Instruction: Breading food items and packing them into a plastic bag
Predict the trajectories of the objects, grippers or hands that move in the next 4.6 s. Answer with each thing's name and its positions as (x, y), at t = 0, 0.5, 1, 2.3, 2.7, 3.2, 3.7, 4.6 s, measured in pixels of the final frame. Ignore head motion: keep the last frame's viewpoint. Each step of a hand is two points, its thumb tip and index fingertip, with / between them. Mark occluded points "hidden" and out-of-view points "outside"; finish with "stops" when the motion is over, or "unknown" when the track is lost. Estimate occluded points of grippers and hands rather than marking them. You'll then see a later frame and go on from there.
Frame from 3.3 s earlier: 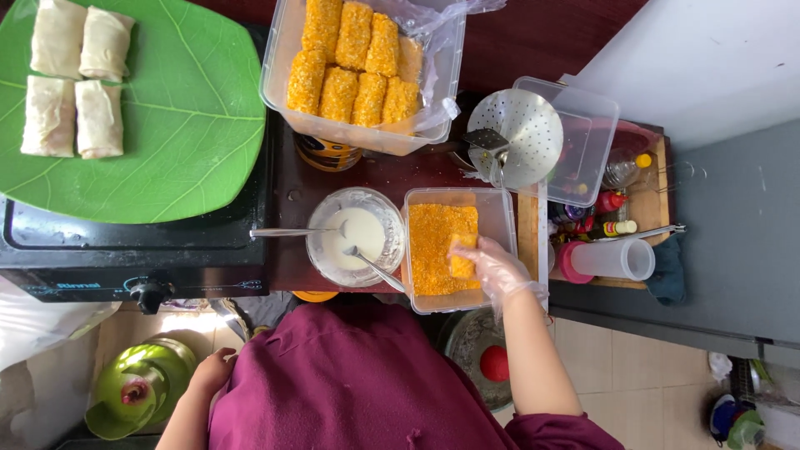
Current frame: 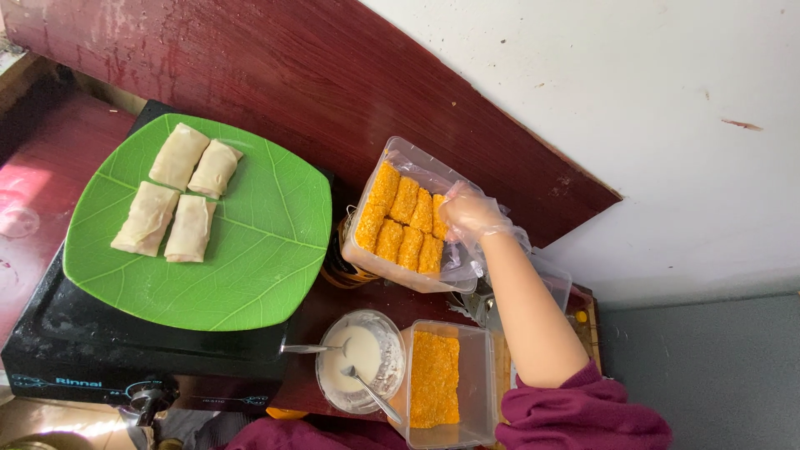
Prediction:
clear disposable glove: (475, 215) (530, 229) (482, 409) (490, 433) (448, 418) (451, 414) (438, 432) (441, 419)
right hand: (448, 218)/(449, 205) (491, 216)/(486, 206) (443, 389)/(455, 398) (430, 400)/(486, 375) (437, 398)/(433, 380) (422, 412)/(445, 378) (440, 438)/(422, 411) (423, 433)/(443, 412)

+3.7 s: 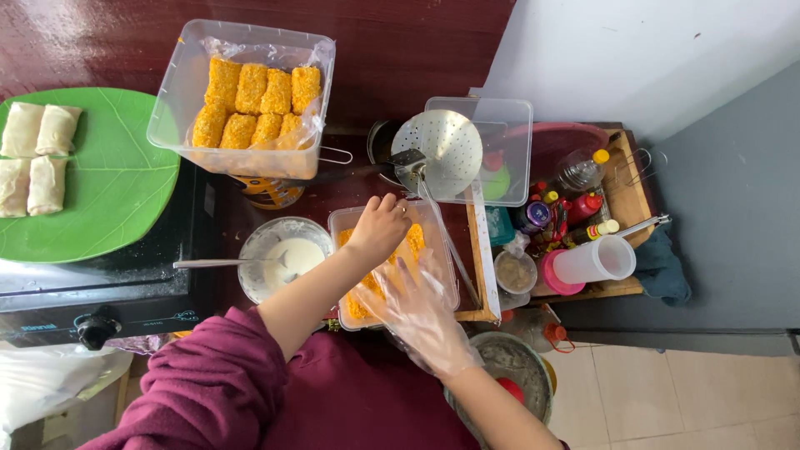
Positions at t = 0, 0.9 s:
right hand: (402, 312)/(360, 288) (409, 317)/(424, 293)

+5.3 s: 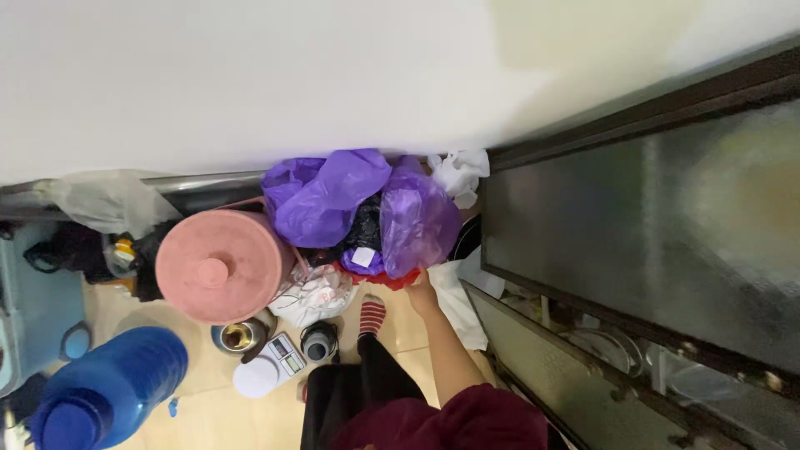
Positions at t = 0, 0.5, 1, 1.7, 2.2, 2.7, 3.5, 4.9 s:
purple plastic bag: (418, 221) (426, 221) (255, 301) (307, 252) (275, 242) (275, 242) (275, 242) hidden
clear plastic bag: hidden hidden hidden hidden hidden (438, 228) (255, 409) outside
right hand: (405, 283)/(422, 264) (408, 264)/(409, 267) (255, 371)/(252, 368) (374, 310)/(381, 273) (416, 237)/(423, 224) (464, 221)/(467, 215) (397, 380)/(386, 347) outside

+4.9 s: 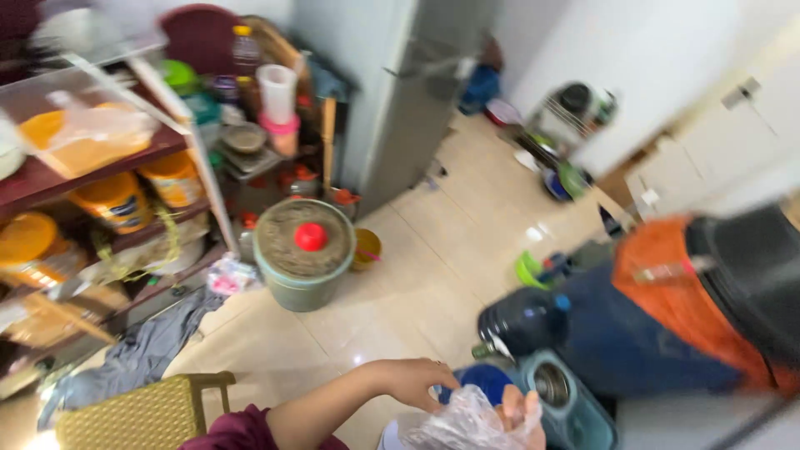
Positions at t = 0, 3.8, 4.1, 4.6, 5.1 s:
clear plastic bag: (460, 425) (264, 115) (321, 119) (332, 139) (369, 138)
black-handled scissors: hidden outside (316, 101) (373, 104) (376, 98)
left hand: (443, 412)/(460, 398) (287, 109)/(271, 95) (287, 112)/(273, 93) (310, 112)/(288, 97) (349, 114)/(327, 88)
right hand: (534, 396)/(507, 414) outside (339, 109)/(340, 111) (382, 90)/(374, 132) (391, 81)/(382, 129)

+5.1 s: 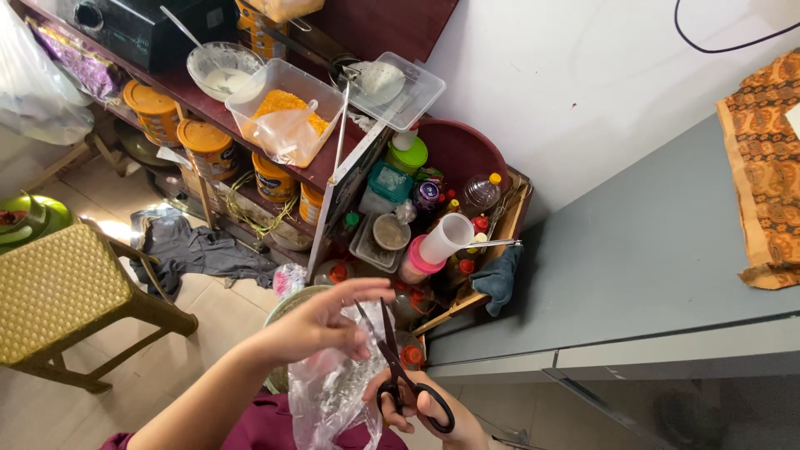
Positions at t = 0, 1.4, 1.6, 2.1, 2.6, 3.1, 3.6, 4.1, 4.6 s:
clear plastic bag: (335, 387) (174, 313) (186, 336) (249, 350) (263, 337) (198, 292) (145, 304) (186, 278) (269, 262)
black-handled scissors: (396, 369) (283, 315) (318, 319) (349, 332) (381, 377) (214, 396) (189, 355) (203, 369) (303, 314)
left hand: (362, 337)/(385, 287) (206, 322)/(227, 272) (175, 334)/(183, 272) (223, 354)/(236, 294) (235, 318)/(211, 315) (195, 370)/(192, 376) (144, 414)/(179, 426) (189, 323)/(286, 339) (294, 299)/(292, 308)
right hand: (419, 386)/(364, 399) (223, 339)/(258, 323) (266, 321)/(296, 317) (298, 324)/(332, 325) (345, 405)/(344, 386) (203, 413)/(198, 434) (165, 369)/(168, 386) (171, 386)/(177, 386) (335, 323)/(274, 340)

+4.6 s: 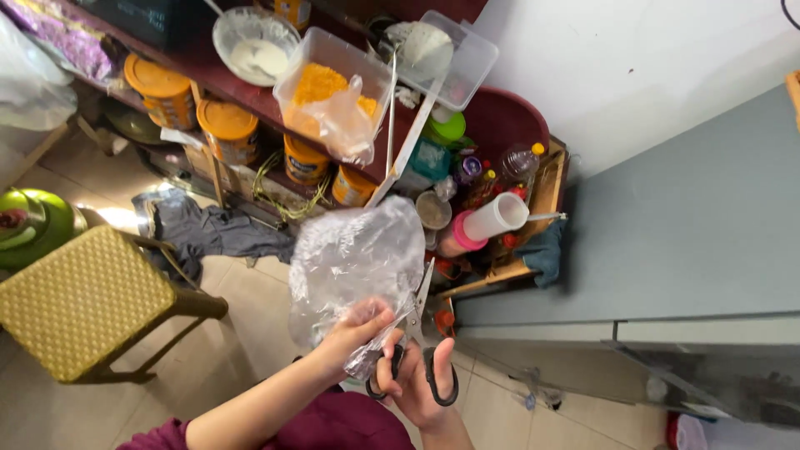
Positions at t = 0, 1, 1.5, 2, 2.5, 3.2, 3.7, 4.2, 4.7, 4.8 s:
clear plastic bag: (356, 275) (349, 219) (303, 192) (247, 173) (280, 210) (265, 194) (277, 214) (289, 209) (299, 220) (297, 217)
black-handled scissors: (414, 333) (429, 205) (375, 205) (345, 249) (371, 210) (350, 227) (328, 193) (331, 204) (350, 174) (356, 170)
left hand: (390, 311)/(387, 319) (316, 247)/(315, 254) (252, 212)/(265, 219) (216, 158)/(217, 174) (270, 258)/(284, 262) (264, 243)/(267, 237) (262, 271)/(267, 266) (271, 264)/(274, 259) (272, 280)/(271, 276) (273, 279)/(271, 276)
right hand: (451, 341)/(388, 359) (456, 210)/(413, 223) (377, 209)/(345, 228) (324, 267)/(328, 278) (323, 224)/(352, 223) (347, 231)/(325, 256) (336, 187)/(308, 222) (343, 200)/(309, 232) (351, 174)/(330, 206) (368, 176)/(332, 205)

